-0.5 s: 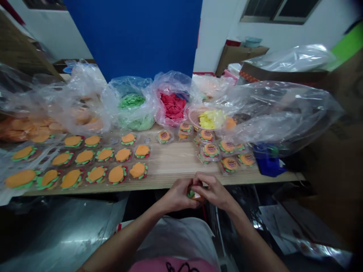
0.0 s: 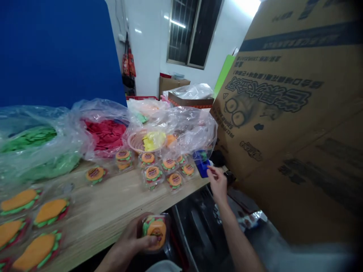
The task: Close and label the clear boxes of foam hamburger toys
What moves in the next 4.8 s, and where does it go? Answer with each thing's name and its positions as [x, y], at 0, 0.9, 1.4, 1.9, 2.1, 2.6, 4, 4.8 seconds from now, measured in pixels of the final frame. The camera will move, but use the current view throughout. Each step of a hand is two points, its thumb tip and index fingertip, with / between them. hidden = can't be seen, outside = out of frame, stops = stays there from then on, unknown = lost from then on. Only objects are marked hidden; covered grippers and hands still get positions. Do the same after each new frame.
clear box with foam hamburger: [155, 231] [129, 211] [107, 218] [93, 226] [82, 213] [100, 182] [124, 181] [124, 181]
left hand: [158, 237]/[160, 222] [123, 203]/[126, 202] [96, 215]/[101, 210] [76, 221]/[84, 218] [62, 219]/[74, 213] [38, 271]/[49, 271] outside outside/[45, 271]

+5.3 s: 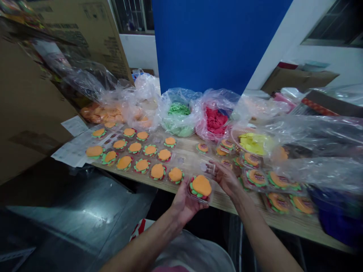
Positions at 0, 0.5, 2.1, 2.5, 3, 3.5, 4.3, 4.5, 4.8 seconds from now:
clear box with foam hamburger: [201, 187] [200, 182] [212, 211] [211, 211] [212, 217] [209, 207] [209, 211] [206, 202] [209, 209]
left hand: [189, 176]/[202, 183] [187, 170]/[202, 175] unknown
right hand: [215, 164]/[210, 163] [212, 193]/[203, 179] [210, 193]/[214, 199] [216, 193]/[218, 200] [210, 198]/[214, 203] [216, 191]/[218, 200] [217, 196]/[218, 200] [218, 195]/[221, 200] [213, 195]/[215, 199]

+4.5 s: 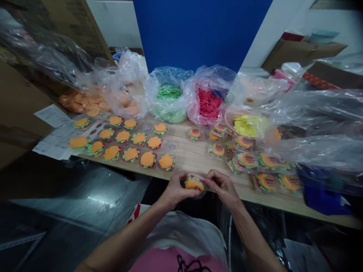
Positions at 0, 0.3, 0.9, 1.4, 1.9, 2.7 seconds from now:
clear box with foam hamburger: [194, 186] [197, 191] [195, 192] [197, 193] [194, 203] [189, 242]
right hand: [205, 179]/[209, 183] [201, 179]/[203, 183] [199, 194]/[198, 189] [204, 194]/[206, 193] [196, 222]/[190, 190] [196, 228]/[194, 236]

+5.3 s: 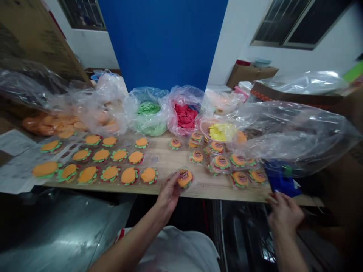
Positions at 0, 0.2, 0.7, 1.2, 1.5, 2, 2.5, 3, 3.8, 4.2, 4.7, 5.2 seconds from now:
clear box with foam hamburger: [184, 179] [184, 178] [178, 176] [183, 173] [199, 150] stops
clear box with foam hamburger: [149, 175] [149, 175] [149, 175] [149, 175] [149, 175] [149, 175] [157, 179] [157, 181] [167, 188] [173, 197] [173, 199] [174, 194]
left hand: [181, 173]/[183, 172] [181, 173]/[181, 172] [174, 171]/[174, 171] [179, 170]/[180, 170] [175, 180]/[175, 181] [143, 188]/[141, 189] [137, 177]/[146, 184] [146, 174]/[160, 172] [168, 191]/[169, 182] [175, 200]/[175, 191] [175, 203]/[174, 196] [175, 199]/[176, 188]
right hand: [262, 190]/[264, 193] [209, 187]/[209, 190] [187, 183]/[188, 183] [187, 178]/[188, 185] [196, 155]/[198, 159] [160, 156]/[162, 153] [169, 158]/[169, 154] [167, 176]/[156, 169] [173, 175]/[176, 180] [172, 182]/[175, 184] [172, 188]/[175, 190] [179, 181]/[182, 185]

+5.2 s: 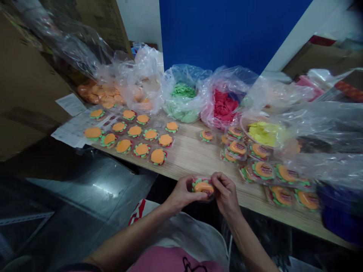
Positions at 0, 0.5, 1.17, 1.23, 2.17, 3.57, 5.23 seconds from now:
clear box with foam hamburger: [203, 188] [203, 204] [204, 196] [204, 195] [199, 209] [190, 237] [189, 241]
left hand: [208, 196]/[207, 184] [208, 212]/[207, 202] [210, 203]/[204, 192] [211, 201]/[206, 191] unknown
right hand: [212, 178]/[214, 183] [200, 189]/[203, 193] [215, 186]/[216, 191] [217, 186]/[219, 191] [203, 228]/[197, 193] [202, 235]/[194, 235] [199, 229]/[197, 234]

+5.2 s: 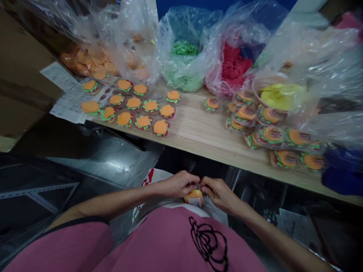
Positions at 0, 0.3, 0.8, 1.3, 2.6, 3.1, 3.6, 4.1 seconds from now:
clear box with foam hamburger: [194, 196] [194, 196] [199, 187] [215, 169] [214, 165] [217, 162] [214, 162] [217, 164]
left hand: [197, 189]/[195, 192] [195, 188]/[193, 193] [198, 185]/[199, 176] [214, 174]/[214, 157] [213, 184]/[220, 155] [212, 186]/[218, 146] [217, 157]/[223, 153] [208, 149]/[220, 152]
right hand: [203, 188]/[201, 191] [203, 187]/[201, 191] [210, 178]/[208, 181] [220, 178]/[220, 162] [224, 179]/[226, 162] [226, 176]/[227, 164] [224, 173]/[223, 160] [218, 181]/[225, 153]

